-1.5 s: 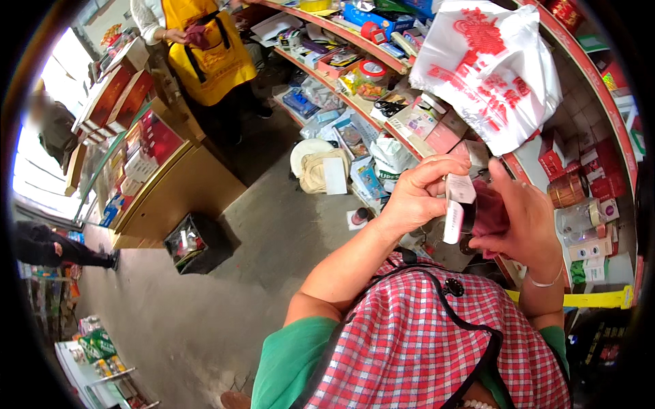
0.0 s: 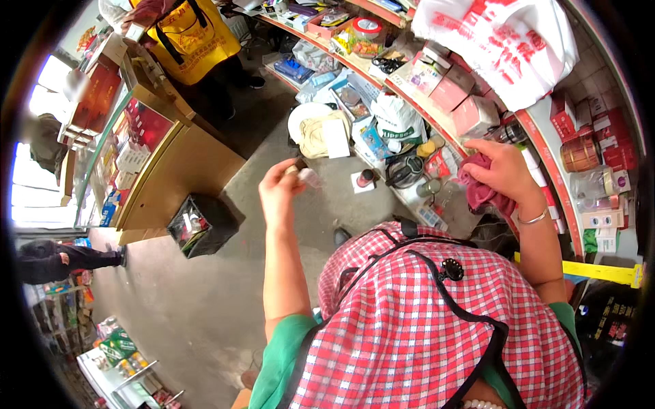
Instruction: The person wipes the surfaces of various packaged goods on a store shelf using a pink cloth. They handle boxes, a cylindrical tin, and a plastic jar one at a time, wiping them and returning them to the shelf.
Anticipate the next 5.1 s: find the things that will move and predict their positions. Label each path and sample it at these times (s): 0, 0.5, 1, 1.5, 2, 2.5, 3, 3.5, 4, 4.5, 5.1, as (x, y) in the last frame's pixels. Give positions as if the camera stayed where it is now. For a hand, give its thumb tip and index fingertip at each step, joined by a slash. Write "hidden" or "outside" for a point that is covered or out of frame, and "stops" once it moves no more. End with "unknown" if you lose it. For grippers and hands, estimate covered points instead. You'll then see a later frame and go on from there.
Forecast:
pink cloth: (481, 187) (469, 204) (447, 198) (437, 189) (454, 198) (497, 203) (515, 193) (515, 198) (523, 182) (555, 150) (542, 139)
small white 502 glue box: (305, 177) (316, 206) (291, 185) (290, 170) (290, 171) (283, 179) (316, 183) (348, 186) stops
yellow jar wrapped in clear plastic: hidden hidden hidden hidden hidden (519, 42) (519, 42) (519, 42) (519, 42) (503, 37) (504, 33)
bunch of white plastic bags with red print: (498, 43) (498, 43) (498, 43) (498, 43) (498, 43) (498, 43) (498, 43) outside outside outside outside
left hand: (297, 169)/(300, 157) (290, 215)/(293, 214) (276, 213)/(273, 204) (277, 204)/(276, 194) (285, 189)/(284, 176) (296, 188)/(297, 179) (517, 141)/(529, 130) (477, 67)/(473, 63) (473, 43)/(469, 19) (491, 53)/(467, 12) (506, 57)/(481, 24)
right hand: (469, 168)/(468, 142) (461, 178)/(463, 168) (437, 173)/(436, 161) (428, 166)/(427, 156) (445, 176)/(446, 165) (501, 181)/(496, 175) (532, 176)/(513, 168) (532, 184)/(511, 172) (537, 176)/(528, 153) (557, 150)/(570, 139) (542, 149)/(554, 133)

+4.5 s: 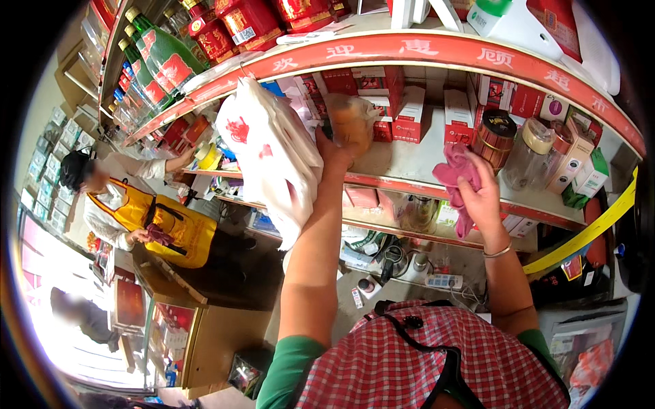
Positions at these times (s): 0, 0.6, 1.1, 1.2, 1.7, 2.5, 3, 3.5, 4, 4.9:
pink cloth: (456, 182) (441, 182) (442, 182) (447, 184) (441, 204) (445, 223) (367, 208) (344, 289) (289, 282) (325, 292)
yellow jar wrapped in clear plastic: (350, 123) (349, 117) (364, 126) (373, 132) (398, 152) (405, 182) (374, 253) (280, 277) (308, 311) (282, 303)
bunch of white plastic bags with red print: (271, 155) (273, 161) (270, 165) (275, 167) (293, 169) (290, 157) stops
left hand: (356, 144)/(318, 124) (369, 133)/(335, 122) (362, 127)/(362, 116) (362, 127)/(368, 119) (390, 155)/(399, 145) (391, 196)/(401, 173) (374, 258)/(377, 215) (288, 279)/(289, 250) (308, 308)/(307, 266) (290, 312)/(271, 260)
right hand: (459, 179)/(464, 154) (449, 188)/(448, 163) (449, 185)/(451, 161) (452, 180)/(456, 159) (444, 198)/(452, 169) (448, 239)/(440, 215) (366, 207)/(358, 184) (345, 268)/(334, 253) (295, 287)/(277, 270) (313, 292)/(300, 252)

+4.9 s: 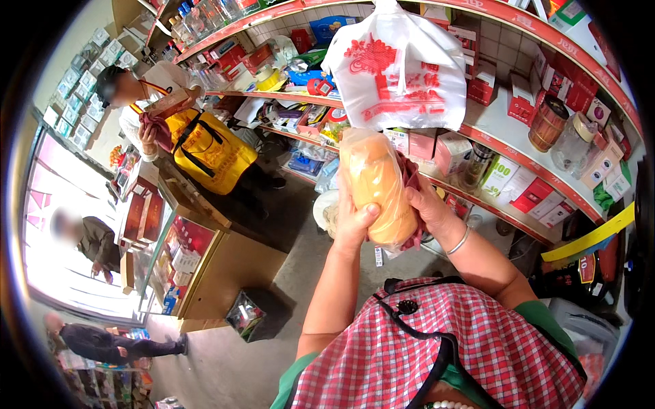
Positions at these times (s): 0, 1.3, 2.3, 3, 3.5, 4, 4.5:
pink cloth: (411, 194) (413, 188) (393, 207) (424, 147) (389, 212) (397, 202) (414, 195)
yellow jar wrapped in clear plastic: (378, 188) (388, 207) (385, 225) (382, 202) (350, 187) (348, 187) (369, 174)
left hand: (377, 205)/(354, 159) (411, 232)/(378, 193) (397, 237)/(366, 201) (391, 230)/(357, 197) (373, 210)/(341, 178) (360, 215)/(340, 173) (367, 202)/(329, 171)
right hand: (410, 185)/(387, 155) (378, 165)/(366, 149) (375, 196)/(355, 183) (422, 144)/(401, 128) (386, 219)/(382, 174) (400, 182)/(375, 161) (394, 203)/(398, 147)

